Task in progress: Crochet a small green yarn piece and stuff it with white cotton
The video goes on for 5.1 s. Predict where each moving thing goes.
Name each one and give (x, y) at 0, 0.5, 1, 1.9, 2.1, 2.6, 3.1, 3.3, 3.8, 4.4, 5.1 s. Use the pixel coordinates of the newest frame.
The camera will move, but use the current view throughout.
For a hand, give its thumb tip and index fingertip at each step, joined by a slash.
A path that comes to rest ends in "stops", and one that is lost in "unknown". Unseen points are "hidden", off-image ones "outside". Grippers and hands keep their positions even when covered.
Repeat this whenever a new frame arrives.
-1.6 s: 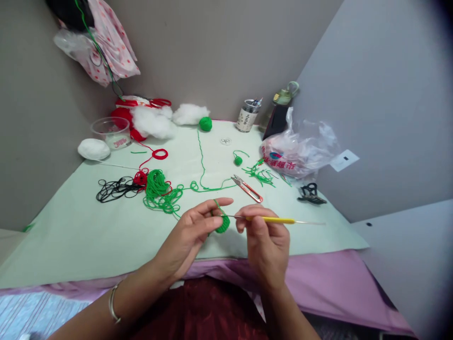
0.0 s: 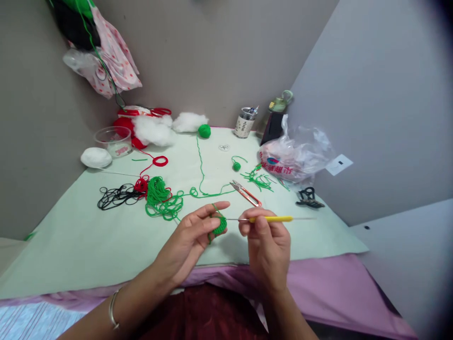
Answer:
yellow-handled crochet hook: (270, 219) (264, 218) (238, 270) (262, 225) (267, 225) (265, 228) (272, 229) (267, 252) (261, 230) (258, 228) (269, 240)
left hand: (224, 218)/(228, 205) (224, 225)/(225, 204) (227, 226)/(224, 202) (223, 225)/(228, 211) (220, 224)/(224, 210) (227, 227)/(228, 202) (223, 225)/(224, 204) (222, 226)/(221, 206) (225, 226)/(226, 204) (226, 225)/(228, 209) (222, 227)/(225, 210)
right hand: (254, 216)/(241, 218) (250, 217)/(236, 222) (224, 238)/(216, 227) (240, 219)/(229, 218) (247, 220)/(235, 221) (245, 221)/(233, 220) (250, 224)/(237, 225) (237, 237)/(225, 232) (243, 224)/(230, 225) (240, 221)/(230, 221) (244, 233)/(229, 229)

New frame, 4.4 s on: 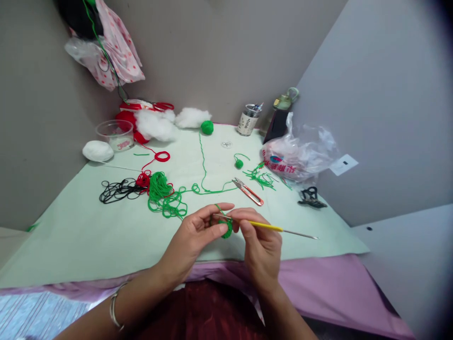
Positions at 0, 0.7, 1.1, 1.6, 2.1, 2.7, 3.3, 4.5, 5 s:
yellow-handled crochet hook: (264, 225) (276, 238) (270, 254) (244, 259) (268, 217) (271, 253) (270, 236) (241, 262) (267, 233)
right hand: (245, 218)/(235, 218) (249, 229)/(234, 226) (242, 232)/(232, 225) (232, 230)/(223, 221) (251, 213)/(240, 214) (240, 235)/(229, 227) (240, 226)/(230, 220) (230, 235)/(221, 225) (237, 225)/(228, 219)

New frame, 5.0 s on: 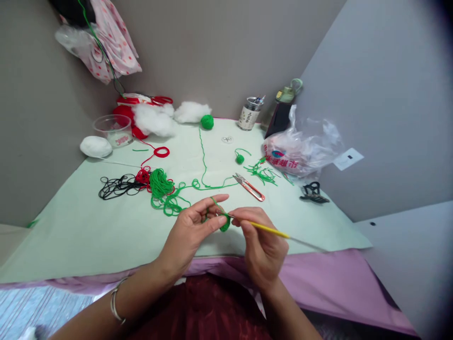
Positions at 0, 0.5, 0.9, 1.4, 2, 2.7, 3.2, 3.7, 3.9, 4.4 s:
yellow-handled crochet hook: (268, 230) (264, 221) (272, 211) (262, 269) (276, 226) (256, 246) (238, 213) (217, 221) (215, 223) (218, 225)
small green crocheted piece: (225, 222) (226, 225) (226, 227) (225, 223) (222, 225) (221, 226) (206, 227) (196, 245) (194, 250) (197, 253)
left hand: (230, 216)/(229, 197) (229, 218)/(231, 202) (228, 220)/(233, 204) (229, 221)/(230, 199) (226, 215)/(227, 195) (227, 217)/(226, 196) (212, 220)/(216, 211) (204, 230)/(203, 231) (206, 236)/(202, 236) (205, 239)/(202, 234)
right hand: (237, 221)/(227, 215) (245, 213)/(235, 214) (257, 210)/(244, 215) (238, 239)/(226, 229) (254, 220)/(244, 219) (231, 227)/(221, 219) (222, 211)/(214, 213) (200, 224)/(194, 224) (199, 227)/(192, 227) (199, 230)/(192, 230)

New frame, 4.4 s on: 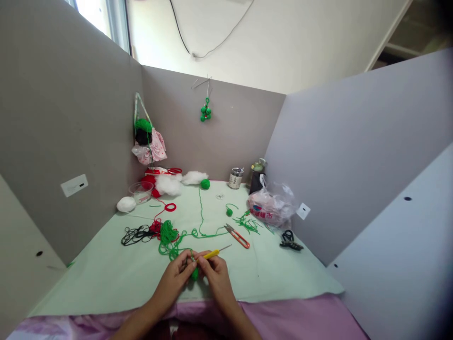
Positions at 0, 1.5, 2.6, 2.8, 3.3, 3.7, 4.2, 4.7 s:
yellow-handled crochet hook: (209, 255) (206, 253) (243, 246) (242, 245) (242, 233) (246, 247) (245, 242) (243, 235)
small green crocheted piece: (195, 273) (192, 269) (216, 247) (215, 243) (214, 243) (211, 242) (212, 245) (212, 250)
left hand: (200, 258)/(199, 263) (198, 254)/(198, 258) (221, 245)/(222, 228) (219, 243)/(221, 226) (216, 240)/(219, 231) (215, 242)/(217, 232) (217, 238)/(219, 229) (216, 245)/(222, 234)
right hand: (197, 255)/(192, 261) (195, 255)/(194, 257) (225, 242)/(222, 242) (227, 240)/(221, 239) (235, 231)/(225, 235) (231, 243)/(222, 242) (231, 241)/(223, 240) (236, 235)/(228, 239)

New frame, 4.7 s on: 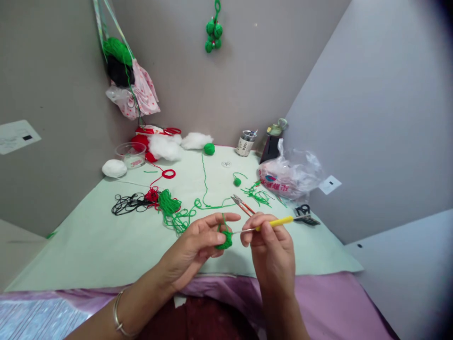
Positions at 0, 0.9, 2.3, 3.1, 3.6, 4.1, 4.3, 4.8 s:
yellow-handled crochet hook: (275, 223) (275, 249) (268, 221) (256, 274) (251, 267) (268, 229) (266, 223) (276, 242)
left hand: (233, 237)/(239, 216) (234, 225)/(236, 211) (231, 233)/(236, 216) (231, 228)/(232, 209) (233, 228)/(232, 210) (233, 233)/(237, 212) (231, 233)/(234, 211) (226, 232)/(232, 213)
right hand: (262, 221)/(251, 227) (247, 234)/(239, 228) (259, 218)/(248, 228) (238, 242)/(228, 236) (233, 236)/(224, 230) (245, 223)/(237, 224) (254, 221)/(244, 225) (249, 235)/(237, 235)

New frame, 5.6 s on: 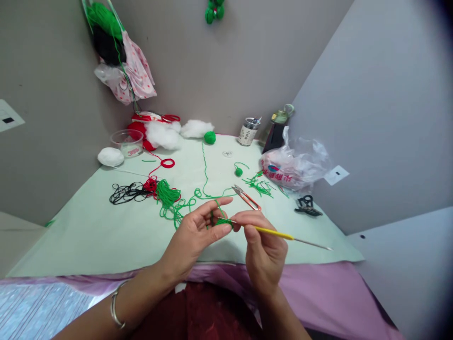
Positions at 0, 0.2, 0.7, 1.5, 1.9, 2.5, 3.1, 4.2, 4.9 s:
yellow-handled crochet hook: (273, 232) (276, 221) (272, 219) (255, 267) (266, 241) (271, 221) (278, 239) (266, 227) (274, 243)
small green crocheted piece: (224, 223) (223, 228) (228, 229) (225, 235) (225, 226) (227, 231) (221, 224) (228, 228) (220, 226)
right hand: (244, 223)/(234, 223) (258, 217)/(247, 221) (254, 216)/(242, 218) (236, 233)/(227, 227) (235, 227)/(227, 222) (249, 216)/(240, 219) (245, 230)/(233, 228) (245, 218)/(236, 219) (247, 232)/(236, 231)

